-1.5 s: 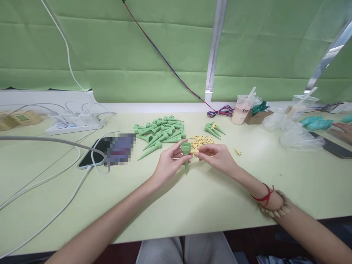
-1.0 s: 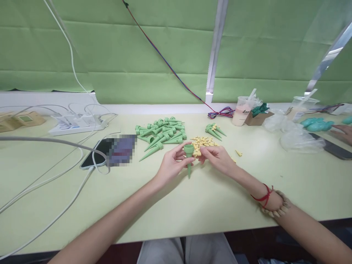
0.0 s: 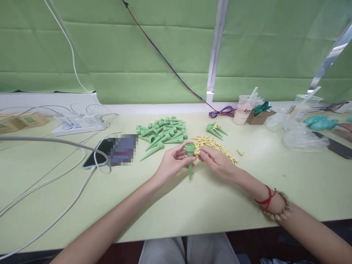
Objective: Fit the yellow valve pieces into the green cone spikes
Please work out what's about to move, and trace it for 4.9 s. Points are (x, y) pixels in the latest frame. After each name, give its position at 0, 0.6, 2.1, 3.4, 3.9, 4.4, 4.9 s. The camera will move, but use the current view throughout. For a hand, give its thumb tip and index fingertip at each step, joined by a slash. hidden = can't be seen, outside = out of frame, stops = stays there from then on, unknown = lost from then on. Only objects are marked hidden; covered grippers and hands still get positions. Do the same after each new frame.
green cone spike: (190, 156) (190, 157) (191, 158) (223, 129) stops
yellow valve piece: (197, 153) (198, 153) (199, 154) hidden (229, 130) stops
green cone spike: hidden hidden hidden (156, 140) (190, 158) (185, 152) (187, 153)
left hand: (197, 158)/(195, 144) (198, 157)/(196, 147) (197, 157)/(191, 144) (172, 147)/(166, 133) (194, 160)/(187, 148) (189, 155)/(182, 144) (191, 156)/(182, 144)
right hand: (200, 152)/(202, 161) (200, 152)/(205, 161) (194, 163)/(191, 155) (218, 136)/(216, 132) (200, 158)/(193, 153) (208, 156)/(209, 135) (209, 146)/(208, 143)

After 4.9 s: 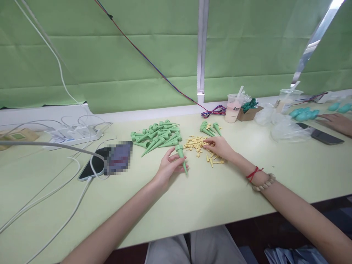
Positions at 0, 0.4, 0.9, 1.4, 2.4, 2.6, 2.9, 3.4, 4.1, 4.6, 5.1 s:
green cone spike: (181, 155) (182, 155) (183, 154) (184, 153) (183, 156) (184, 156) (184, 159) (184, 159) (185, 160) (185, 162) (184, 158)
yellow valve piece: (205, 142) (206, 138) (201, 138) (195, 147) (190, 152) (190, 151) (190, 154) (189, 151) (191, 154) (191, 155) (189, 152)
left hand: (186, 157)/(177, 147) (187, 157)/(178, 147) (188, 157)/(179, 142) (189, 158)/(176, 139) (193, 163)/(182, 142) (190, 161)/(183, 142) (190, 163)/(185, 146) (191, 160)/(184, 145) (192, 163)/(186, 147) (193, 162)/(187, 147) (190, 156)/(190, 150)
right hand: (203, 146)/(202, 143) (205, 139)/(203, 141) (201, 140)/(198, 139) (195, 145)/(192, 144) (191, 154)/(188, 150) (191, 153)/(189, 149) (190, 156)/(188, 154) (193, 153)/(190, 150) (193, 155)/(191, 155) (193, 154)/(196, 162) (194, 156)/(189, 151)

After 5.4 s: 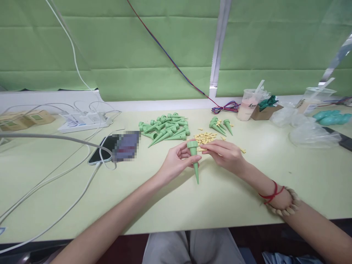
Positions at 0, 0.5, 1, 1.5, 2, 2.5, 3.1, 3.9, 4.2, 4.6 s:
green cone spike: (194, 155) (194, 151) (193, 154) (194, 155) (190, 152) (192, 150) (194, 156) (190, 150) (193, 154) (193, 152)
left hand: (202, 156)/(199, 141) (197, 160)/(199, 139) (200, 154)/(195, 137) (200, 160)/(199, 139) (196, 150)/(194, 137) (199, 153)/(195, 138) (201, 159)/(197, 141) (196, 149)/(194, 135) (201, 155)/(198, 139) (200, 155)/(196, 137)
right hand: (206, 152)/(199, 150) (201, 151)/(205, 163) (203, 153)/(199, 150) (199, 152)/(207, 163) (199, 149)/(197, 150) (201, 144)/(202, 161) (202, 153)/(202, 159) (199, 149)/(197, 147) (201, 151)/(199, 155) (202, 145)/(202, 159)

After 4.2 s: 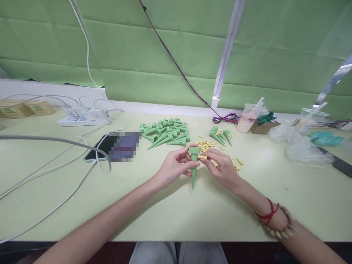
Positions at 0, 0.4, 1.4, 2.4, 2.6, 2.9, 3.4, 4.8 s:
green cone spike: (194, 161) (194, 159) (224, 137) (223, 136) (223, 136) (223, 136) hidden hidden
yellow valve piece: hidden hidden hidden (205, 149) (207, 148) (202, 153) (200, 153) (200, 157)
left hand: (202, 162)/(200, 147) (201, 162)/(198, 144) (200, 156)/(196, 155) (194, 154)/(188, 155) (194, 154)/(190, 154) (197, 158)/(196, 146) (197, 158)/(196, 147) (197, 161)/(197, 152)
right hand: (202, 158)/(199, 163) (204, 153)/(202, 167) (223, 148)/(222, 147) (208, 153)/(205, 150) (209, 151)/(206, 148) (205, 156)/(202, 153) (202, 157)/(202, 157) (203, 154)/(203, 168)

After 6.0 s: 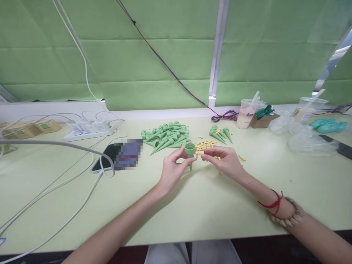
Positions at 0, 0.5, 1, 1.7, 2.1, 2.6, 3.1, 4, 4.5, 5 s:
green cone spike: (190, 153) (192, 155) (192, 154) (192, 155) (193, 158) (193, 157) (194, 156) (193, 144) (237, 134) (235, 134)
left hand: (194, 158)/(194, 152) (197, 160)/(197, 151) (197, 160)/(196, 150) (198, 160)/(197, 152) (199, 161)/(197, 157) (199, 163)/(197, 161) (199, 162)/(198, 159) (193, 153)/(185, 147) (196, 158)/(190, 151) (175, 151)/(177, 144)
right hand: (202, 156)/(202, 153) (204, 154)/(202, 161) (202, 157)/(202, 155) (201, 157)/(201, 161) (205, 155)/(203, 157) (204, 159)/(204, 164) (204, 160)/(209, 166) (195, 156)/(192, 158) (239, 138)/(237, 142) unknown

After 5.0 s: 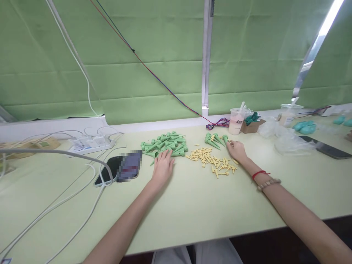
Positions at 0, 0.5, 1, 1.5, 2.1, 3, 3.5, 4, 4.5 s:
green cone spike: hidden (175, 155) (180, 160) (187, 163) (191, 168) (190, 165) (192, 167) (194, 166) (192, 164)
yellow valve piece: hidden hidden hidden (207, 151) (205, 154) (202, 155) stops
left hand: (174, 160)/(175, 153) (174, 161)/(175, 160) (184, 156)/(189, 163) (194, 163)/(193, 160) (198, 166)/(195, 161) (195, 164)/(189, 153) (197, 166)/(192, 155) (198, 167)/(196, 160) (195, 165)/(195, 157)

